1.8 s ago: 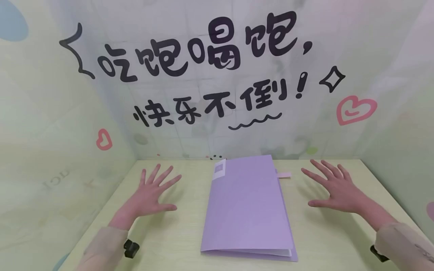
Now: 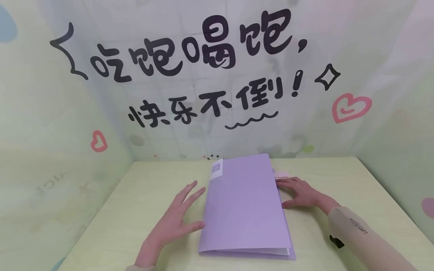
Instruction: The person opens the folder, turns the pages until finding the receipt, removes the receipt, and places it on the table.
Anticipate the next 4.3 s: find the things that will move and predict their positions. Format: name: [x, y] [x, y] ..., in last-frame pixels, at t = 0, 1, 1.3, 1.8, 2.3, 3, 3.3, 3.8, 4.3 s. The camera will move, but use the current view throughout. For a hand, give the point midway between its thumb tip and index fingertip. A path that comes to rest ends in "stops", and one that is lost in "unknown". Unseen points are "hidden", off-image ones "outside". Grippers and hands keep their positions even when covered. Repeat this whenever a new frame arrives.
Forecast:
purple folder: [245, 205] [245, 205] [245, 204] [245, 204] [244, 202] [239, 199] [233, 199] [222, 204] [212, 203]
left hand: [199, 206] [221, 225] [226, 233] [236, 239] [235, 237] [219, 231] [209, 227] [189, 221] [173, 223]

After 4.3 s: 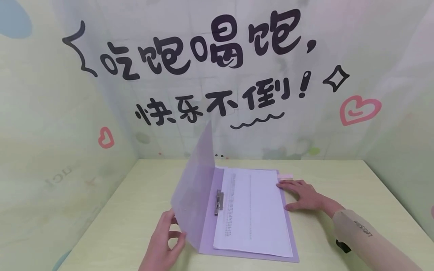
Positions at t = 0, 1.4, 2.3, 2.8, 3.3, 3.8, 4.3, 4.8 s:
left hand: [178, 220] [123, 212] [128, 222] [134, 230] [150, 225] [165, 217] stops
right hand: [275, 196] [275, 193] [276, 188] [276, 188] [276, 187] [276, 187] [275, 173] [271, 165]

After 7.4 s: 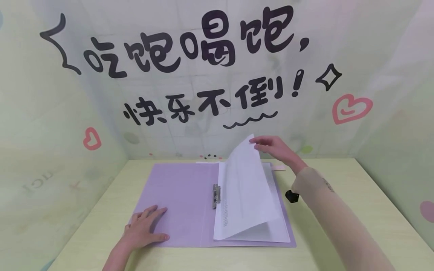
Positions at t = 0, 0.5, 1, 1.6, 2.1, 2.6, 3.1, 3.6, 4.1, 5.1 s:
white printed page: [245, 188] [232, 188] [201, 192] [190, 196] [190, 199] [192, 201] [191, 202] [192, 201] [195, 200] [195, 200]
right hand: [246, 144] [223, 139] [192, 152] [180, 167] [179, 178] [179, 182] [180, 193] [183, 191] [206, 175] [262, 167]

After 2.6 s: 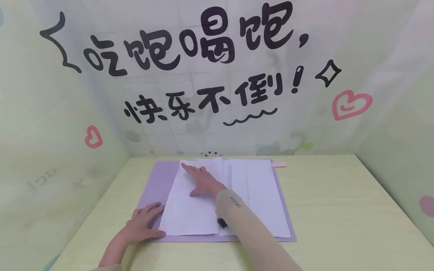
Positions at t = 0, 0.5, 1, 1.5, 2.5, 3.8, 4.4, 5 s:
left hand: [160, 220] [162, 220] [168, 221] stops
right hand: [180, 179] [181, 191] [184, 188] [207, 172] [262, 164] [262, 168] [262, 167] [262, 163]

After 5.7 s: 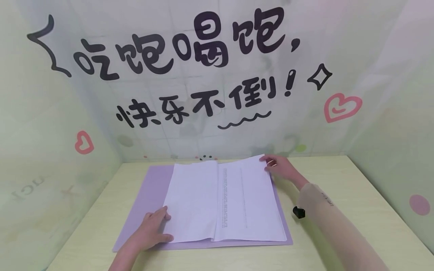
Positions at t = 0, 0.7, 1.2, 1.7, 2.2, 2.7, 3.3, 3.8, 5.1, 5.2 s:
white printed page: [247, 199] [248, 195] [244, 191] [239, 190] [227, 190] [212, 189] [192, 195] [187, 199] [192, 202] [192, 202]
right hand: [257, 165] [254, 151] [242, 143] [233, 138] [219, 136] [198, 140] [183, 151] [178, 166] [177, 188] [177, 189]

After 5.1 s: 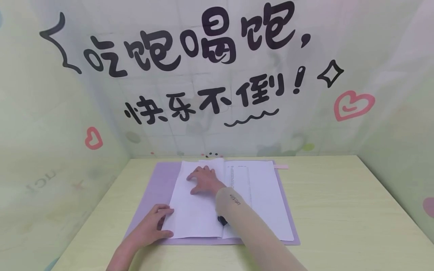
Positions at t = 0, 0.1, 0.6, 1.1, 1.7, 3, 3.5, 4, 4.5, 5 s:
right hand: [183, 185] [183, 186] [184, 188] [185, 188] [185, 188] [253, 157] [263, 164] [266, 169] stops

